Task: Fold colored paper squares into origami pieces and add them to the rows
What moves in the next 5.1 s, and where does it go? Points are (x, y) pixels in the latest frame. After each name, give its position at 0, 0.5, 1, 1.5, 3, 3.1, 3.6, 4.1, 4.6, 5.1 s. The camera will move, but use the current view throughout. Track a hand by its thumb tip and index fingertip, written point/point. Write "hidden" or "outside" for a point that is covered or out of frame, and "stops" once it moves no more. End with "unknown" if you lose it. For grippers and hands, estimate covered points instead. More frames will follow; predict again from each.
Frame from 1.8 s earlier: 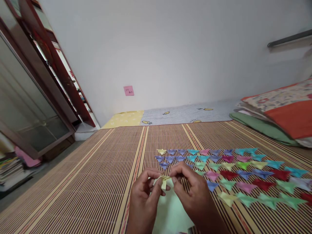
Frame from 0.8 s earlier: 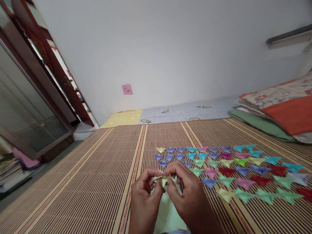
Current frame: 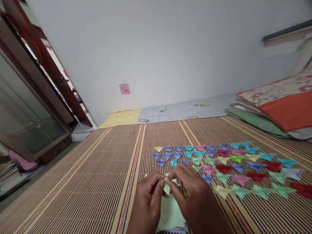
pale yellow origami piece: (167, 185) (166, 180) (165, 178) (164, 179) (162, 176) (161, 176) (160, 174) (161, 175) (163, 176) (160, 175)
left hand: (166, 179)/(175, 186) (166, 177)/(168, 187) (159, 178)/(165, 183) (157, 177)/(161, 181) (154, 177)/(158, 181) (154, 178)/(158, 182) (153, 178)/(159, 179) (155, 178)/(159, 175) (158, 178)/(163, 179) (154, 178)/(159, 178)
right hand: (172, 176)/(172, 187) (172, 179)/(171, 189) (173, 178)/(174, 186) (173, 178)/(173, 187) (169, 171)/(162, 173) (165, 175)/(158, 180) (161, 177)/(160, 166) (164, 174)/(157, 172) (168, 176)/(163, 173) (164, 181)/(158, 171)

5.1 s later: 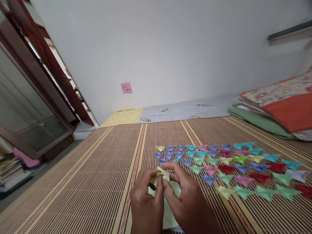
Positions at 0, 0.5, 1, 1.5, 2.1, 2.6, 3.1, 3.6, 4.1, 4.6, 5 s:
pale yellow origami piece: (163, 174) (156, 172) (157, 172) (157, 171) (159, 170) (158, 170) (154, 172) (162, 177) (166, 178) (165, 177) (165, 175)
left hand: (157, 177)/(162, 177) (155, 174)/(158, 177) (153, 172)/(157, 182) (152, 173)/(157, 176) (154, 172)/(159, 178) (153, 172)/(158, 177) (150, 172)/(153, 179) (157, 176)/(161, 185) (162, 178)/(167, 186) (162, 177)/(167, 182) (161, 177)/(156, 162)
right hand: (166, 180)/(161, 170) (169, 178)/(159, 176) (166, 182)/(157, 185) (162, 185)/(153, 183) (163, 185)/(156, 181) (161, 186)/(153, 179) (159, 191)/(149, 177) (168, 174)/(164, 180) (170, 177)/(170, 184) (169, 176)/(171, 181) (174, 172)/(175, 179)

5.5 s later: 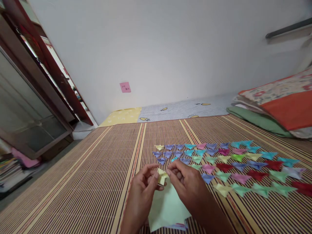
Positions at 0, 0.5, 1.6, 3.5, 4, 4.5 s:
pale yellow origami piece: (162, 176) (162, 176) (163, 185) hidden (182, 170) (182, 170)
stack of colored paper squares: (176, 226) (176, 226) (176, 226) (176, 226) (176, 226) (164, 207)
left hand: (160, 171)/(161, 166) (162, 170)/(161, 169) (163, 170)/(163, 176) (149, 167)/(150, 169) (146, 166)/(147, 168) (148, 170)/(148, 168)
right hand: (169, 170)/(169, 177) (169, 172)/(168, 178) (169, 178)/(168, 186) unknown

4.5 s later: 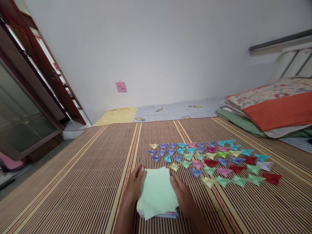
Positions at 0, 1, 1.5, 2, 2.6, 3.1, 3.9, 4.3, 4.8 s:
light green paper square: (158, 191) (159, 209) (159, 209) (159, 209) (159, 209) (159, 209) outside outside hidden
stack of colored paper squares: (158, 198) (161, 220) stops
left hand: (144, 167)/(144, 165) (155, 159)/(154, 156) unknown
right hand: (171, 177)/(168, 172) (182, 192)/(178, 187) (179, 191)/(175, 189) (178, 192)/(174, 190) (187, 198)/(183, 201) (176, 216)/(179, 218) outside outside unknown

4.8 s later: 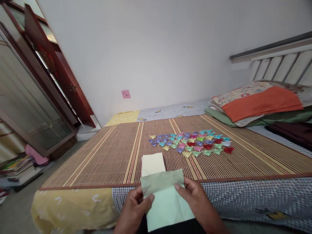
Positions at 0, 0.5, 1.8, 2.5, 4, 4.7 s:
light green paper square: (167, 199) (167, 213) (161, 186) (161, 187) (159, 199) (169, 197)
left hand: (156, 195)/(158, 190) (159, 200)/(159, 195) (159, 184)/(161, 183) (160, 188)/(161, 189) (157, 191)/(158, 178) (155, 190)/(160, 189)
right hand: (173, 183)/(170, 184) (172, 191)/(174, 202) (170, 190)/(169, 184) (179, 179)/(169, 181) (166, 204)/(162, 195) (182, 182)/(186, 190)

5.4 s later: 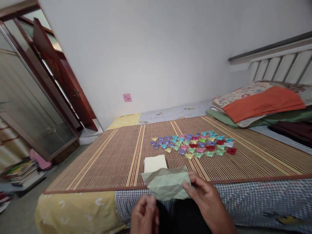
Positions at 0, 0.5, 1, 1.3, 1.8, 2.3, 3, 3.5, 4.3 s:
light green paper square: (167, 183) (159, 184) (161, 182) (160, 183) (165, 192) (162, 192) (162, 192) (162, 189) (158, 183)
left hand: (156, 193)/(158, 210) (155, 187)/(157, 186) (150, 192)/(151, 194) (152, 193)/(151, 192) (159, 194)/(157, 195) (164, 194)/(167, 206) (161, 192)/(168, 203) (159, 189)/(164, 200) (162, 190)/(164, 190)
right hand: (181, 182)/(182, 189) (181, 193)/(174, 193) (180, 187)/(184, 196) (179, 185)/(177, 196) (176, 188)/(177, 192) (172, 194)/(171, 193) (174, 189)/(175, 183) (177, 187)/(175, 184) (171, 191)/(174, 195)

